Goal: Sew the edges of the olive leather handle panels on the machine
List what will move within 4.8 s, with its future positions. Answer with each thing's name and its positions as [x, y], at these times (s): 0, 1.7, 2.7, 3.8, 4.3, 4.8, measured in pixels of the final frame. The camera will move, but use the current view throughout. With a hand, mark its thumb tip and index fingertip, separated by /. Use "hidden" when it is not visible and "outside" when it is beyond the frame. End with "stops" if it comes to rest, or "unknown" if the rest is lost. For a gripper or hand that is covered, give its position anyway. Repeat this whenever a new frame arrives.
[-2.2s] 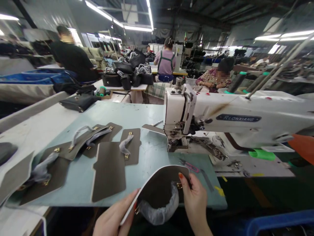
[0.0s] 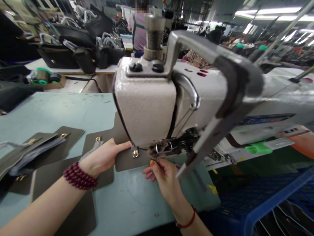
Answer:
olive leather panel with wrapped handle: [132, 146] [126, 143] [116, 170] [119, 182] stops
pink thread snips: [182, 169] [182, 169] [182, 169] [186, 172] [139, 159] [177, 168]
right hand: [152, 159]/[146, 172] [148, 155]/[136, 168] [152, 156]/[153, 175] [187, 175]/[183, 171] [142, 162]/[144, 165] [181, 170]/[179, 170]

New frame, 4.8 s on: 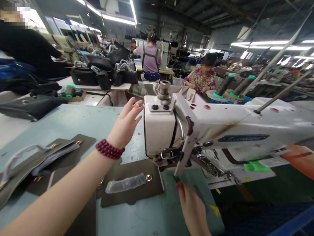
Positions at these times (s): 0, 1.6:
olive leather panel with wrapped handle: [130, 183] [127, 176]
left hand: [133, 115]/[136, 110] [144, 176]/[145, 163]
right hand: [182, 185]/[180, 186] [157, 174]/[152, 186]

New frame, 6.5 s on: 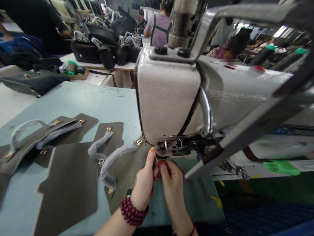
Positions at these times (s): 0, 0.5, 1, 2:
olive leather panel with wrapped handle: [127, 174] [128, 172] [136, 189] [148, 195]
right hand: [161, 160]/[158, 173] [150, 153]/[144, 164] [154, 157]/[158, 171] [161, 187]/[157, 201]

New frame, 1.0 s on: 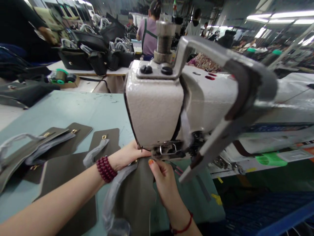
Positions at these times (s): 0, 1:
olive leather panel with wrapped handle: [135, 197] [149, 201]
left hand: [155, 154]/[157, 150] [154, 182]/[151, 170]
right hand: [152, 161]/[157, 175] [160, 191]/[158, 206]

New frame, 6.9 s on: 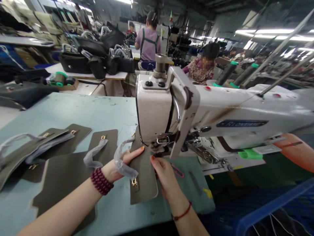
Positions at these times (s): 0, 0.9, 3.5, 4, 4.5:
right hand: [151, 158]/[146, 170] [150, 155]/[155, 168] unknown

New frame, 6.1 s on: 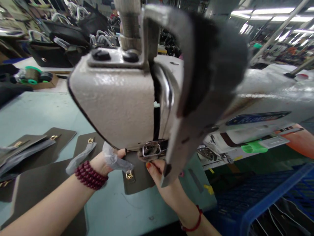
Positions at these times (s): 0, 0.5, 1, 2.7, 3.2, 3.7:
olive leather panel with wrapped handle: [137, 167] [128, 167] [129, 167] [114, 162] [110, 162] [104, 175]
right hand: [148, 164]/[147, 174] [147, 173]/[143, 188] [147, 175]/[145, 190] [150, 165]/[146, 174] [140, 159]/[146, 175] [145, 159]/[147, 174]

